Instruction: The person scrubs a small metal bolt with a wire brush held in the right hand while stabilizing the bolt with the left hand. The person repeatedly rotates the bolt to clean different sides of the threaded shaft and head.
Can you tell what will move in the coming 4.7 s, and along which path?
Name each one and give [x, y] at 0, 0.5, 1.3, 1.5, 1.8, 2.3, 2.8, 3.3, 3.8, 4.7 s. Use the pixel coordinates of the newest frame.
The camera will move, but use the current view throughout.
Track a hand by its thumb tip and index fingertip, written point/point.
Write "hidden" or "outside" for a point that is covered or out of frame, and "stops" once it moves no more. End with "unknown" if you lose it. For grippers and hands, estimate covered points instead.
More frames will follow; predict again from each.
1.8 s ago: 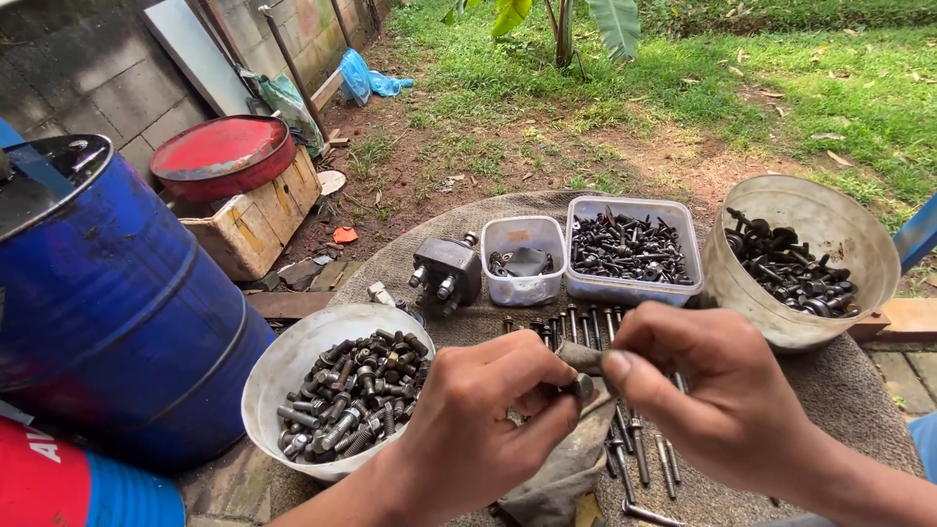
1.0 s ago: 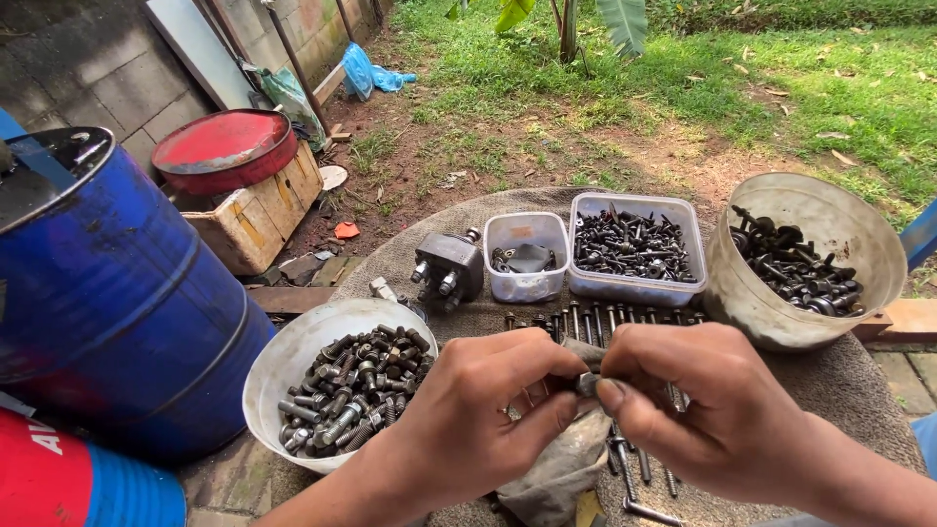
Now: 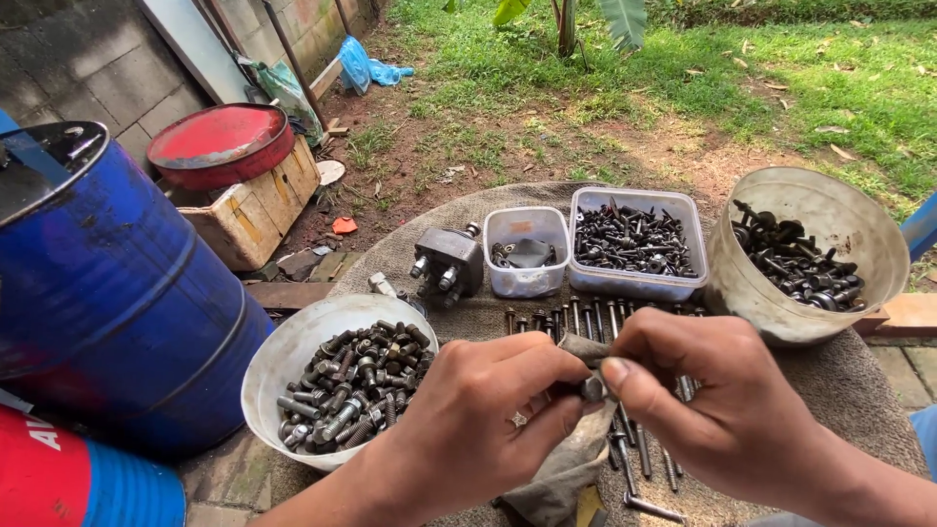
right hand: [607, 366]/[625, 390] [607, 369]/[629, 393] [602, 386]/[628, 409] [604, 375]/[626, 403] [604, 387]/[629, 413] [603, 385]/[628, 408] [610, 374]/[629, 401] [609, 368]/[628, 395] [604, 374]/[625, 399] [605, 384]/[623, 408]

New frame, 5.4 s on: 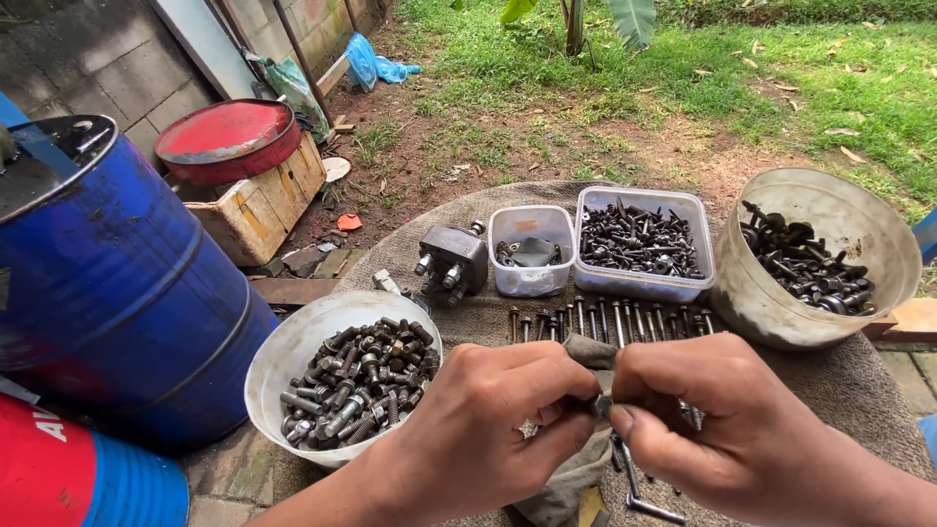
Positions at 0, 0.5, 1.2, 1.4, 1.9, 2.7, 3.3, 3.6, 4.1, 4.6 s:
right hand: [610, 407]/[653, 432] [611, 406]/[639, 428] [611, 401]/[630, 423] [608, 398]/[627, 418] [609, 409]/[629, 429] [605, 410]/[632, 434] [602, 385]/[632, 417] [599, 407]/[633, 432] [602, 411]/[634, 435] [605, 409]/[630, 428]

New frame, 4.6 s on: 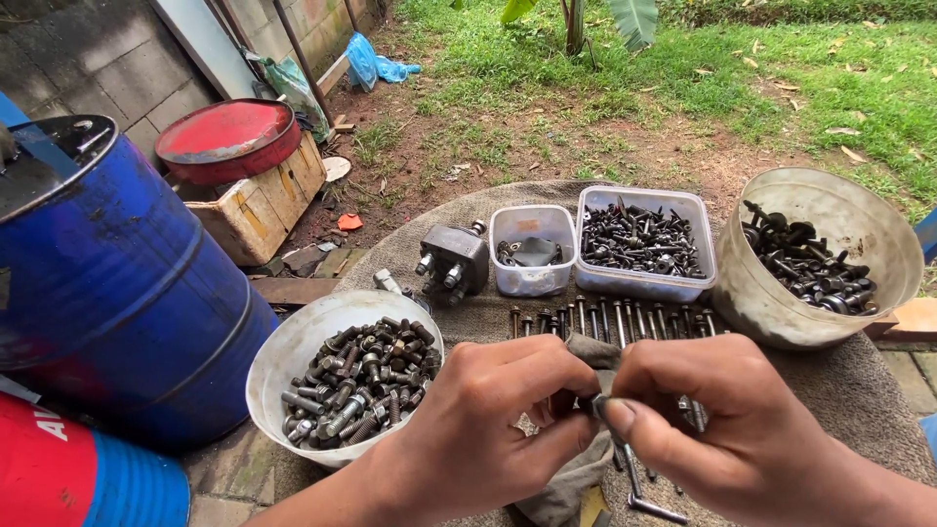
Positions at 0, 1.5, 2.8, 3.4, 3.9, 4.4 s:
short metal hex bolt: [596, 405] [602, 396] [607, 400] [612, 405] [610, 406] [600, 381]
small dark piece of abrasive pad: [603, 405] [619, 367] [626, 401] [625, 392] [623, 393] [636, 393]
left hand: [597, 410]/[589, 397] [607, 416]/[618, 384] [605, 433]/[620, 389] [624, 439]/[619, 412] [624, 441]/[618, 415] [597, 420]/[617, 371]
right hand: [607, 409]/[632, 427] [628, 373]/[630, 389] [627, 408]/[642, 401] [631, 398]/[646, 403] [628, 398]/[648, 406] [639, 403]/[653, 396]

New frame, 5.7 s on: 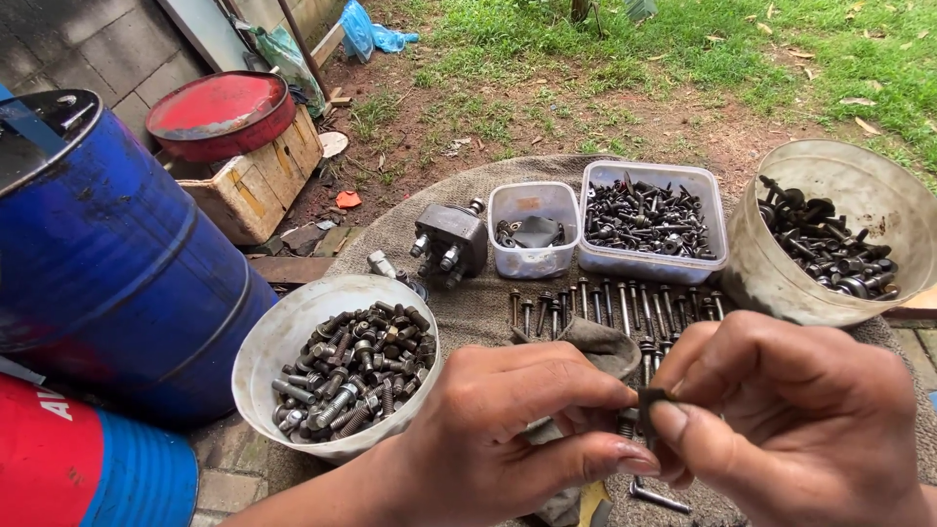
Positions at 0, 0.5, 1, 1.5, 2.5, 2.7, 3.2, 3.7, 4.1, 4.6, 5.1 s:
short metal hex bolt: [627, 417] [628, 420] [630, 409] [625, 396] [612, 367] [616, 369] [618, 373] [619, 388] [619, 393] [623, 392] [627, 395]
small dark piece of abrasive pad: [650, 404] [649, 417] [651, 399] [659, 411] [655, 357] [642, 369] [634, 373] [636, 387] [639, 396] [634, 405] [653, 370]
left hand: [633, 461]/[631, 405] [636, 461]/[629, 409] [633, 456]/[621, 399] [625, 429]/[640, 376] [610, 398]/[612, 348] [616, 401]/[617, 350] [604, 388]/[619, 354] [607, 395]/[619, 370] [610, 394]/[624, 373] [618, 401]/[624, 379] [616, 399]/[626, 379]
right hand: [657, 409]/[692, 430] [653, 416]/[694, 445] [653, 389]/[694, 416] [686, 422]/[660, 399] [668, 380]/[653, 348] [656, 390]/[647, 362] [647, 380]/[646, 360] [644, 391]/[652, 379] [650, 396]/[655, 386] [639, 402]/[646, 400] [664, 363]/[672, 364]

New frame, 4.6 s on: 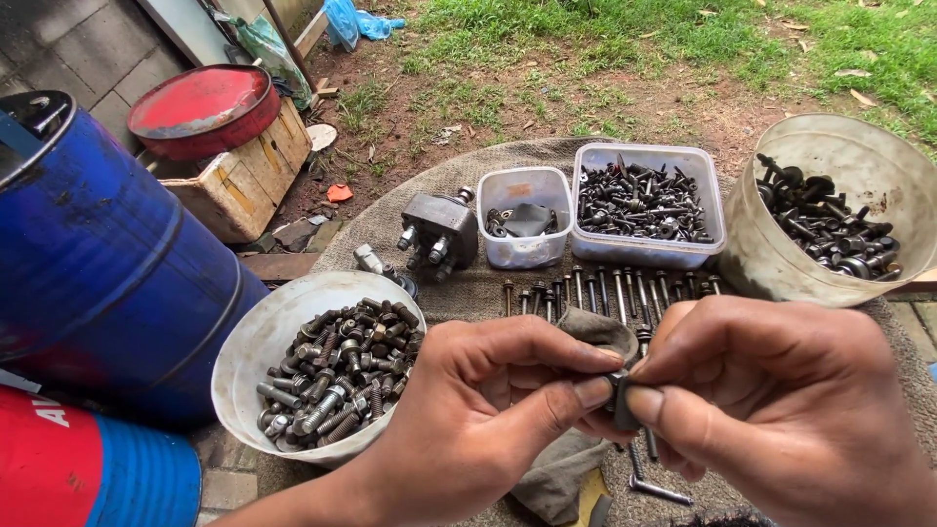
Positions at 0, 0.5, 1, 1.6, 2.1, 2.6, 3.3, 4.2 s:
short metal hex bolt: [615, 389] [619, 392] [616, 393] [621, 395] [619, 402] [615, 384] [589, 340] [586, 340]
small dark piece of abrasive pad: [627, 401] [646, 364] [635, 393] [637, 399] [632, 405] [647, 383] [649, 345] [629, 343]
left hand: [609, 399]/[616, 375] [607, 397]/[617, 375] [606, 400]/[619, 376] [615, 404]/[618, 388] [620, 410]/[624, 390] [601, 389]/[615, 364] [587, 359]/[615, 316] [590, 364]/[599, 328]
right hand: [632, 398]/[639, 396] [658, 356]/[666, 357] [642, 389]/[659, 385] [644, 389]/[665, 391] [641, 397]/[659, 401] [658, 383]/[679, 367] [655, 352]/[660, 338] [639, 367]/[637, 326]

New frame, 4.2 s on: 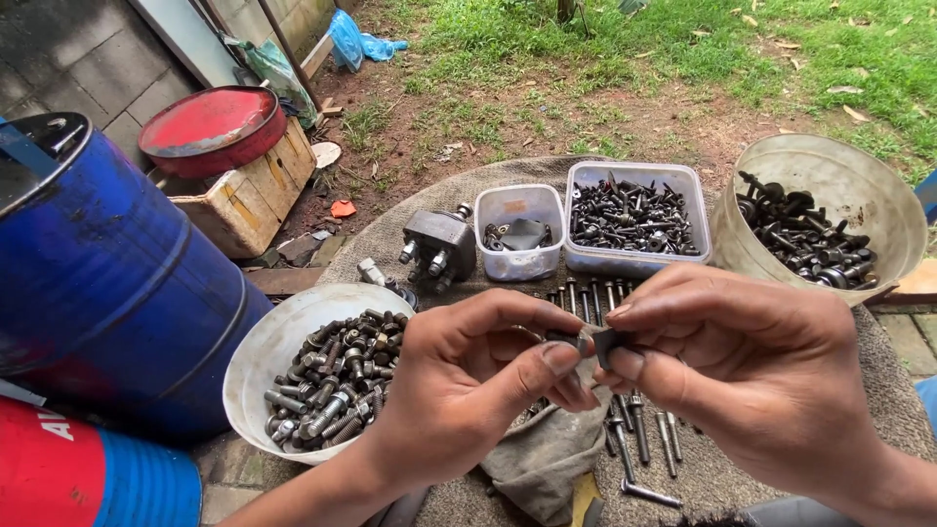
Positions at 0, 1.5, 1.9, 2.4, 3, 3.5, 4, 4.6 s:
short metal hex bolt: [568, 343] hidden hidden hidden hidden hidden hidden [584, 391]
small dark piece of abrasive pad: [608, 346] [601, 391] [602, 393] [604, 392] [600, 396] [602, 386] [597, 401] [601, 390]
left hand: [571, 364]/[580, 332] [583, 372]/[579, 379] [584, 371]/[576, 381] [588, 375]/[575, 384] [590, 378]/[574, 382] [590, 374]/[582, 371] stops
right hand: [617, 367]/[614, 330] [613, 385]/[615, 381] [614, 383]/[621, 380] [610, 383]/[628, 387] [608, 392]/[618, 386] [611, 381]/[621, 375] [604, 396]/[614, 392] [608, 388]/[617, 380]

